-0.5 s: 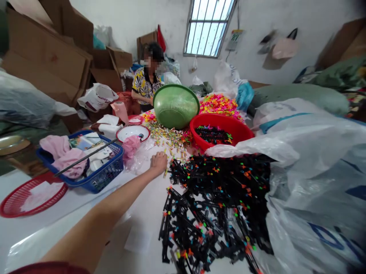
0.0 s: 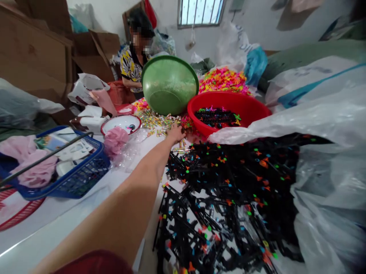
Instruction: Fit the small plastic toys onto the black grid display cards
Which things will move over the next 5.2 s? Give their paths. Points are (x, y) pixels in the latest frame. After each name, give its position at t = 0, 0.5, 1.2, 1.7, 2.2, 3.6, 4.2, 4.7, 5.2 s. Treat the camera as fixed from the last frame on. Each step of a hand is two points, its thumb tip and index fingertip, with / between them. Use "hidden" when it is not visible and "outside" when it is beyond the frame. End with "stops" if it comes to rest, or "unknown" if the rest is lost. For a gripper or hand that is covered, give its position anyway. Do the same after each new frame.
small heap of yellow toy inserts: (182, 142) (128, 190) (115, 234) (122, 223) (132, 215) (119, 227) stops
left hand: (185, 133)/(181, 129) (157, 183)/(159, 178) (135, 210)/(142, 205) (144, 199)/(147, 192) (159, 184)/(158, 177) (152, 207)/(156, 210) outside outside unknown

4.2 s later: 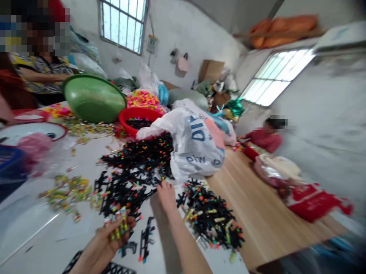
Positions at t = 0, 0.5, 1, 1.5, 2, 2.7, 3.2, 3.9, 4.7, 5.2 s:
bunch of black toy guns: hidden (147, 211) (163, 228) (159, 239) (186, 220) hidden hidden hidden hidden hidden
bunch of black toy guns: hidden hidden hidden hidden hidden (154, 227) (169, 231) (160, 237) (158, 223) (160, 230)
handful of yellow toy inserts: (119, 227) (123, 218) (115, 241) (119, 255) (136, 255) (137, 213) (124, 235) (131, 262) (128, 229) (124, 252)
left hand: (128, 213)/(130, 212) (134, 217)/(131, 214) (131, 240)/(132, 230) (128, 253)/(134, 240) (137, 253)/(145, 234) (144, 215)/(144, 209) (136, 233)/(139, 224) (130, 264)/(142, 239) (133, 227)/(136, 220) (133, 248)/(137, 239)
right hand: (163, 188)/(161, 187) (158, 208)/(155, 195) (148, 236)/(150, 230) (136, 253)/(141, 244) (174, 223)/(173, 220) (169, 221)/(163, 216) (144, 236)/(145, 231) (147, 241)/(148, 240) (146, 226)/(150, 212) (143, 241)/(146, 236)

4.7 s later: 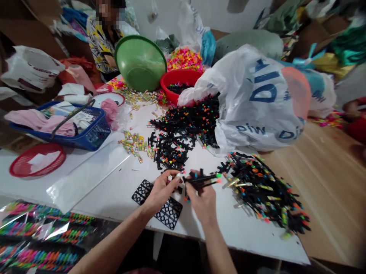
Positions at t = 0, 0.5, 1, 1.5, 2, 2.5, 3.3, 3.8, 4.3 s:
bunch of black toy guns: (202, 180) (204, 185) (238, 171) hidden hidden hidden hidden hidden hidden
bunch of black toy guns: hidden hidden (189, 190) (189, 186) (189, 193) (191, 199) (205, 197) (208, 201) (203, 193)
handful of yellow toy inserts: (174, 177) (173, 192) hidden hidden hidden hidden hidden hidden hidden
handful of yellow toy inserts: hidden hidden hidden hidden (171, 174) (179, 186) (174, 183) (176, 186) (179, 200)
left hand: (179, 176)/(180, 173) (180, 191)/(182, 186) (152, 168)/(159, 162) (149, 151)/(152, 153) (181, 176)/(180, 177) (184, 188)/(183, 184) (184, 185)/(181, 182) (185, 188)/(183, 187) (183, 199)/(188, 197)
right hand: (191, 179)/(193, 170) (188, 189)/(190, 187) (229, 181)/(229, 174) (190, 189)/(194, 181) (196, 196)/(196, 179) (200, 196)/(195, 184) (190, 191)/(190, 189) (191, 194)/(191, 193) (192, 191)/(193, 194)

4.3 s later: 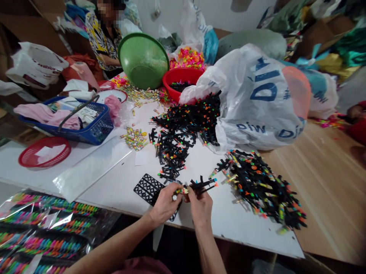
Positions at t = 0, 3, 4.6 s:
handful of yellow toy inserts: (179, 193) (161, 180) hidden
left hand: (183, 191)/(188, 190) (167, 180)/(172, 180) (138, 149)/(144, 144)

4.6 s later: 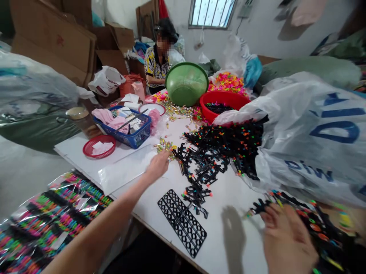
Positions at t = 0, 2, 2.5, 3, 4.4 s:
bunch of black toy guns: hidden hidden hidden (228, 185) (235, 222)
handful of yellow toy inserts: hidden (192, 194) (153, 176) (110, 156) (197, 206)
left hand: (169, 161)/(175, 158) (196, 183)/(198, 185) unknown
right hand: (271, 210)/(272, 201) (223, 152)/(219, 149) unknown

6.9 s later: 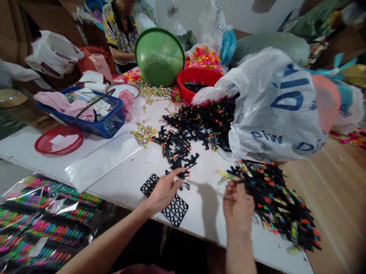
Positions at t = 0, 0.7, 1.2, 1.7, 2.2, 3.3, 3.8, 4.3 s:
bunch of black toy guns: hidden (211, 169) (211, 180) (215, 177) (208, 184) (212, 192) hidden hidden
handful of yellow toy inserts: hidden hidden hidden (158, 137) (180, 175) (182, 194) (169, 176) (169, 155)
left hand: (181, 181)/(184, 171) (147, 139)/(151, 140) (152, 134)/(150, 132) (169, 133)/(169, 137) (190, 177)/(190, 174) (183, 194)/(192, 188) (176, 177)/(177, 179) (178, 156)/(178, 154)
right hand: (228, 182)/(227, 178) (207, 173)/(208, 171) (201, 181)/(201, 182) (204, 175)/(201, 173) (196, 184)/(194, 180) (192, 187)/(192, 186) (199, 158)/(198, 149) (196, 167)/(192, 160)

